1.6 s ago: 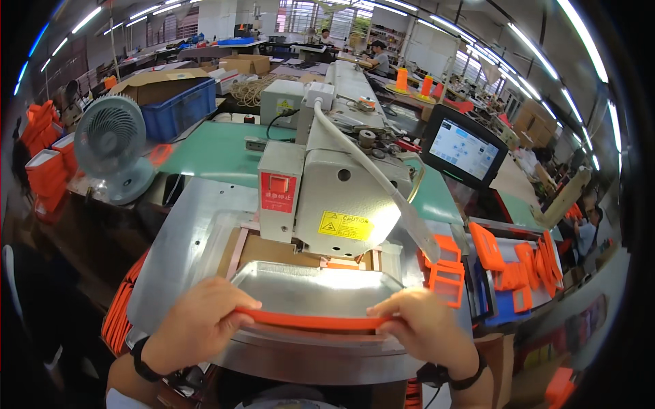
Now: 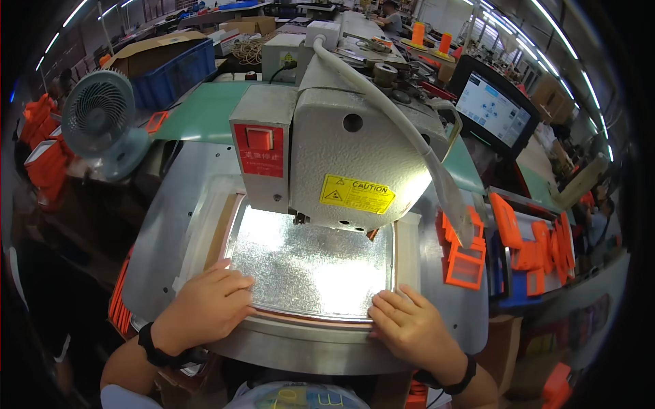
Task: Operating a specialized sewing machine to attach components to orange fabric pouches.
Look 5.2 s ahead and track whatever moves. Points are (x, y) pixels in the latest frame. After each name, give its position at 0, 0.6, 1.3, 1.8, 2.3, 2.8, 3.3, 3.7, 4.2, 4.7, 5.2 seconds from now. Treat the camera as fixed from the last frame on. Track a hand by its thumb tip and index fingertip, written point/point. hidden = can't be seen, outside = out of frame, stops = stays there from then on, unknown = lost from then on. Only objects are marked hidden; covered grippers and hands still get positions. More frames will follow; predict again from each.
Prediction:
left hand: (250, 312)/(252, 299) (295, 287)/(318, 245) (309, 325)/(328, 267) (300, 323)/(321, 268) (315, 324)/(336, 276) (318, 323)/(342, 273) (321, 322)/(340, 276) (318, 324)/(336, 283) (319, 323)/(337, 281) unknown
right hand: (378, 330)/(377, 311) (375, 325)/(373, 310) (386, 305)/(384, 280) (371, 290)/(380, 252) (381, 296)/(385, 251) (386, 299)/(393, 242) (385, 300)/(391, 241) (384, 307)/(390, 244) (385, 305)/(390, 243) (383, 301)/(388, 239) (379, 305)/(385, 242)

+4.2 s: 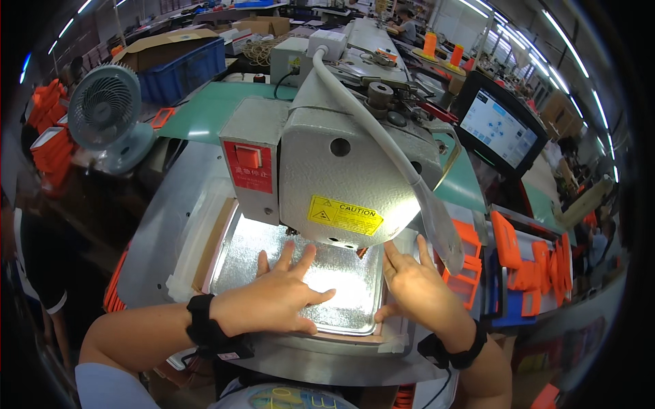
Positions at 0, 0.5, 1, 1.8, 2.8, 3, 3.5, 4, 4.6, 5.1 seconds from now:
orange pouch panel with silver lining: (297, 276) (295, 272) (294, 274) (281, 259) (296, 247) (298, 248) (308, 260) (317, 241) (306, 264) (259, 256)
right hand: (377, 320)/(387, 259) (376, 316)/(386, 255) (371, 319)/(383, 258) (358, 311)/(371, 260) (414, 260)/(422, 233) (412, 255)/(414, 229) (396, 250)/(386, 230) (383, 266)/(386, 218) (377, 303)/(388, 281) (341, 289)/(346, 282)

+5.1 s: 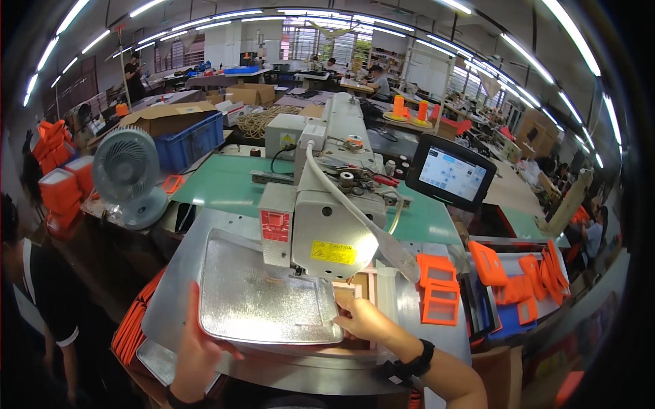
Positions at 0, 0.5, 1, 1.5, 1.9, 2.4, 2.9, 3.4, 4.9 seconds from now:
orange pouch panel with silver lining: (266, 293) (171, 301) (202, 259) (219, 270) (213, 263) (164, 267) (79, 302) (186, 366) hidden
left hand: (219, 330)/(203, 289) (163, 339)/(166, 338) (201, 300)/(210, 287) (225, 308)/(224, 299) (220, 301)/(220, 290) (181, 302)/(185, 302) (80, 336)/(76, 330) (166, 377)/(154, 370) (275, 280)/(281, 290)
right hand: (334, 321)/(338, 316) (286, 330)/(276, 310) (361, 284)/(362, 288) (366, 272)/(368, 269) (372, 269)/(372, 269) (333, 312)/(337, 318) (322, 339)/(322, 335) (319, 333)/(319, 337) (445, 324)/(450, 299)

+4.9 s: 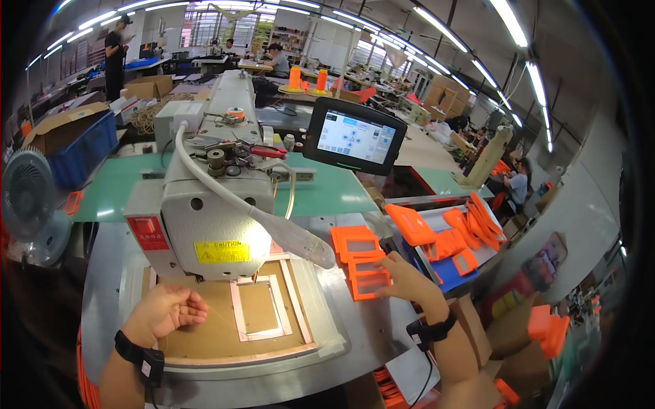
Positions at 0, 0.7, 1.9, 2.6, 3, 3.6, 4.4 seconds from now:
orange-bordered clear window pocket: (370, 283) (312, 294) (260, 307) stops
left hand: (184, 289)/(194, 298) (224, 340)/(235, 319) (246, 334)/(250, 306) (235, 344)/(261, 333) (243, 346)/(259, 333) stops
right hand: (378, 293)/(377, 267) (331, 290)/(324, 275) (285, 304)/(279, 283) (288, 327)/(274, 287) (290, 313)/(280, 292) (283, 318)/(283, 297) (287, 325)/(281, 297)

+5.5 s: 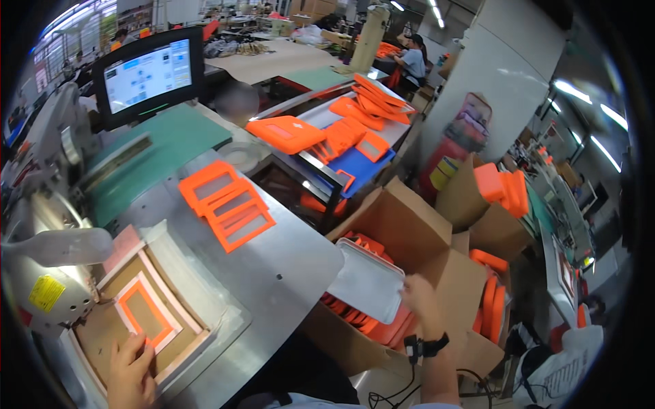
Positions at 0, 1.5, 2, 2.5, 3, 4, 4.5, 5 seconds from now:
orange pouch panel with silver lining: (366, 280) (139, 351) (118, 337) (129, 335) (129, 336) (133, 333) stops
left hand: (142, 375)/(150, 347) outside outside/(112, 389) (138, 404)/(132, 392) (137, 406)/(133, 395) (149, 368)/(122, 311) (161, 375)/(131, 322) (164, 389)/(125, 326)
right hand: (398, 294)/(403, 285) (178, 369)/(164, 364) (164, 354)/(158, 350) (199, 323)/(165, 296) (201, 322)/(149, 264) (207, 319)/(154, 264) (201, 324)/(150, 264) (196, 328)/(146, 265)

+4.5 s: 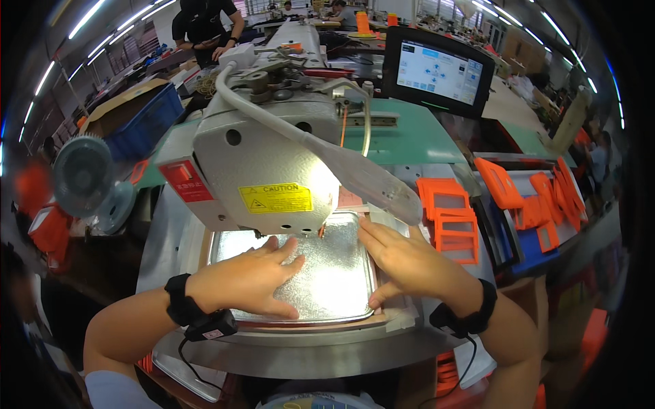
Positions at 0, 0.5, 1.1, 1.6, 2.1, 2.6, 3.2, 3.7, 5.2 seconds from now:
orange pouch panel with silver lining: (293, 269) (299, 269) (293, 272) (290, 277) (288, 274) (289, 276) (285, 274) (271, 276) (259, 240)
left hand: (291, 318)/(299, 260) (280, 331)/(288, 260) (297, 333)/(317, 275) (306, 332)/(324, 276) (310, 329)/(326, 275) (310, 332)/(324, 281) (307, 328)/(321, 278) (290, 330)/(307, 281) (248, 258)/(259, 248)
right hand: (372, 304)/(365, 231) (364, 305)/(358, 228) (374, 300)/(364, 234) (381, 309)/(367, 236) (383, 306)/(368, 229) (377, 310)/(366, 234) (378, 309)/(365, 232) (362, 315)/(354, 240) (338, 227)/(345, 218)

